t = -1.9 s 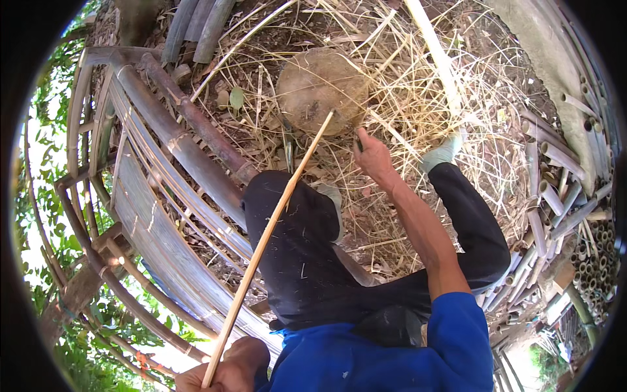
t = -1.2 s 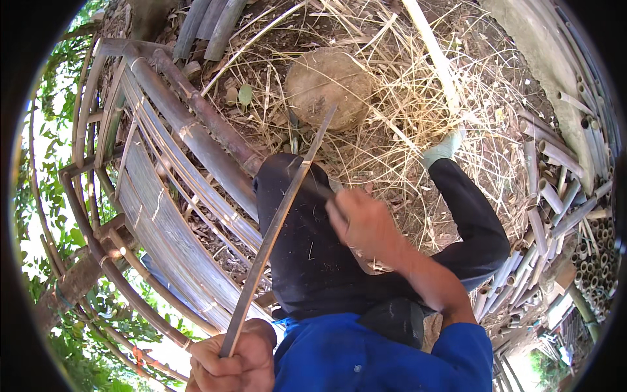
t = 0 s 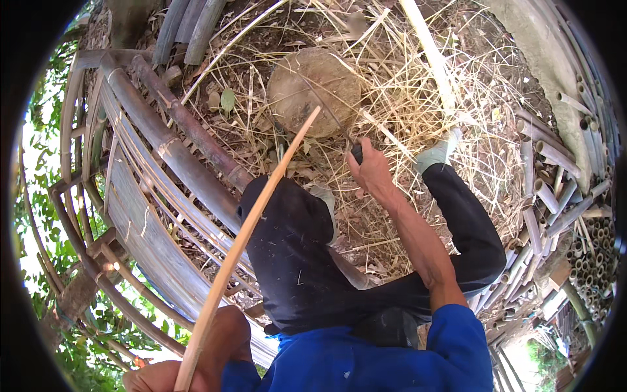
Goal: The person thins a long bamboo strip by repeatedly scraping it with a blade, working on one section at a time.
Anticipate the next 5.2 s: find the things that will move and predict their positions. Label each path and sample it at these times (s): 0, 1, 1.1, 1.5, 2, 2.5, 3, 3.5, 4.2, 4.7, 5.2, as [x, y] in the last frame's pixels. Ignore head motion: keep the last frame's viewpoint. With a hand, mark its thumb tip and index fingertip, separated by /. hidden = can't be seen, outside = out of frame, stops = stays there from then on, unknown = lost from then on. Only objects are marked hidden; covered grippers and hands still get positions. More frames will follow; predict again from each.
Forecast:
machete with black handle: [328, 111] [324, 91] [325, 98] [325, 103] [330, 92] [400, 53] [404, 86] [401, 93] [383, 85] [383, 96] [380, 101]
long thin bamboo strip: [245, 233] [257, 220] [257, 219] [262, 215] [257, 218] [101, 343] [174, 284] [186, 257] [177, 268] [177, 264] [172, 258]
right hand: [348, 153]/[358, 146] [341, 127]/[353, 122] [341, 130]/[353, 125] [337, 133]/[347, 125] [344, 128]/[357, 128] [404, 130]/[416, 134] [407, 162]/[413, 166] [403, 166]/[412, 172] [394, 175]/[405, 175] [393, 178]/[403, 178] [388, 180]/[400, 180]

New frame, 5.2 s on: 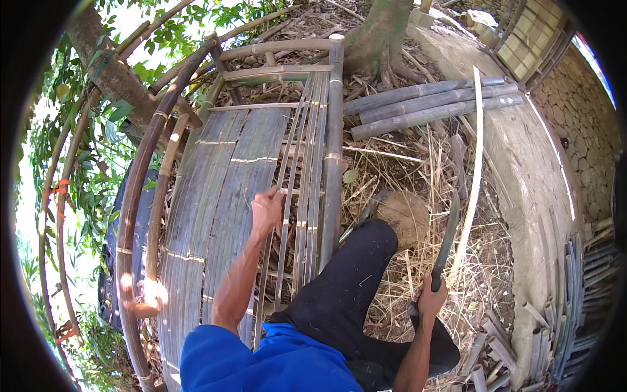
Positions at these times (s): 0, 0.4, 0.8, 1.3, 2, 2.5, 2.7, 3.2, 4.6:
machete with black handle: [449, 237] [453, 238] [453, 236] [451, 241] [442, 238] [422, 220] [428, 215] [499, 246] [402, 258]
long thin bamboo strip: [276, 198] [283, 223] stops
long thin bamboo strip: hidden [254, 236] [255, 243] [253, 235] [231, 233] [211, 226] [226, 184] [362, 267] [303, 223]
left hand: [280, 191]/[280, 194] [272, 183]/[268, 189] [263, 249]/[249, 240] [255, 239]/[250, 234] [232, 231]/[233, 243] [218, 212]/[221, 212] [231, 171]/[240, 172] [381, 277]/[382, 261] [38, 196]/[74, 220]
right hand: [427, 273]/[428, 279] [432, 274]/[432, 282] [433, 272]/[431, 281] [430, 273]/[430, 280] [424, 271]/[423, 278] [411, 261]/[418, 265] [411, 259]/[416, 263] [449, 250]/[455, 254] [392, 292]/[405, 279]

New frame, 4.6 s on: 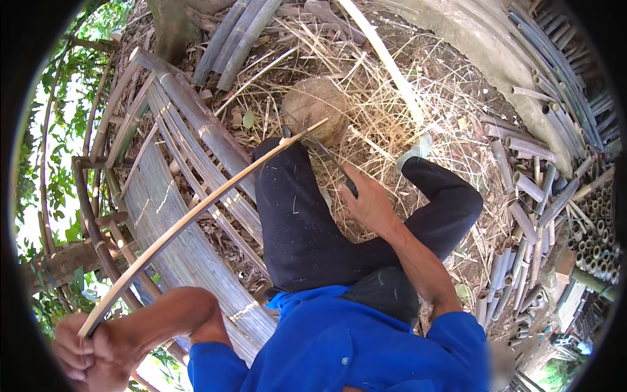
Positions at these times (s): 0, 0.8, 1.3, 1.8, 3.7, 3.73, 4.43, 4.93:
machete with black handle: [321, 149] [220, 168] [234, 160] [234, 175] [213, 183] [231, 174] [301, 148] [319, 144]
long thin bamboo strip: [171, 233] [180, 245] [186, 234] [211, 226] [226, 219] [229, 219] [235, 213] [245, 206]
right hand: [342, 186]/[344, 164] [286, 210]/[292, 199] [293, 203]/[293, 193] [300, 190]/[302, 183] [297, 210]/[299, 193] [297, 212]/[299, 195] [320, 170]/[324, 165] [329, 158]/[334, 154]

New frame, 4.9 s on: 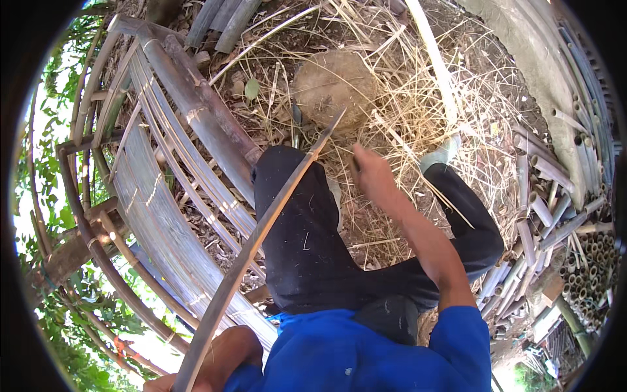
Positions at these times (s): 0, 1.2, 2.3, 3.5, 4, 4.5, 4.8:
machete with black handle: [338, 142] [206, 280] [245, 213] [199, 294] [235, 236] [334, 132] [354, 122]
long thin bamboo strip: [247, 255] [218, 320] [237, 268] [231, 314] [247, 282] [254, 256] [254, 249]
right hand: [349, 160]/[355, 157] [298, 292]/[292, 278] [319, 221]/[319, 210] [303, 292]/[297, 282] [314, 234]/[320, 225] [348, 154]/[354, 154] [366, 154]/[373, 152]

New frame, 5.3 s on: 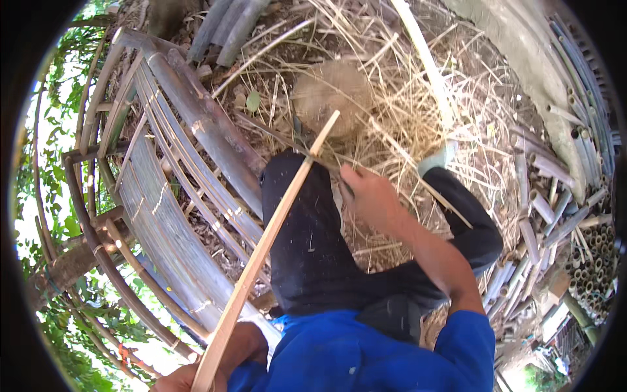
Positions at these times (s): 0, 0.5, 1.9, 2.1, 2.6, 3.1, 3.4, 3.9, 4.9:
machete with black handle: [299, 149] [375, 124] [350, 111] [303, 181] [355, 166] [358, 165] [347, 199] [356, 181] [308, 246]
long thin bamboo strip: [258, 257] [178, 241] [305, 167] [335, 177] [351, 169] [348, 186] [347, 199] [331, 186] [325, 213]
right hand: [342, 190]/[347, 181] [380, 162]/[395, 152] [382, 190]/[413, 186] [359, 232]/[404, 210] [396, 197]/[425, 180] [386, 211]/[415, 206] [372, 239]/[407, 222] [381, 227]/[411, 218] [348, 261]/[376, 244]

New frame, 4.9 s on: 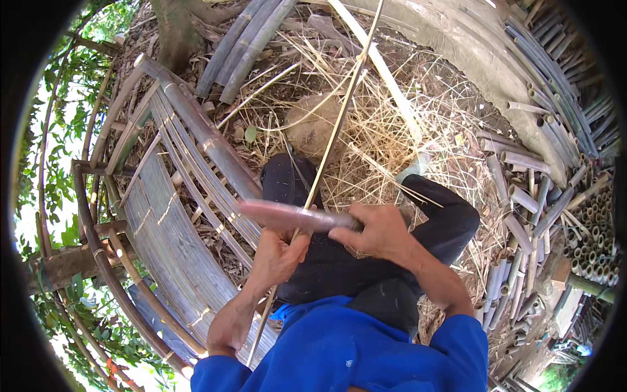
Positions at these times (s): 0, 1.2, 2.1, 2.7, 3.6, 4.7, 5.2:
machete with black handle: [304, 219] [372, 99] [330, 179] [466, 106] [339, 180] [417, 114] [364, 121]
long thin bamboo strip: [315, 186] [317, 164] [332, 158] [333, 240] [342, 164] [327, 223] [340, 181]
left hand: [310, 234]/[314, 214] [308, 215]/[311, 205] [299, 252]/[304, 242] [282, 316]/[284, 312] [319, 236]/[320, 224] [287, 315]/[287, 300] [302, 270]/[309, 253]
right hand: [338, 225]/[360, 217] [376, 141]/[384, 151] [352, 183]/[375, 189] [459, 89]/[462, 113] [354, 195]/[374, 193] [421, 117]/[431, 145] [381, 148]/[388, 160]

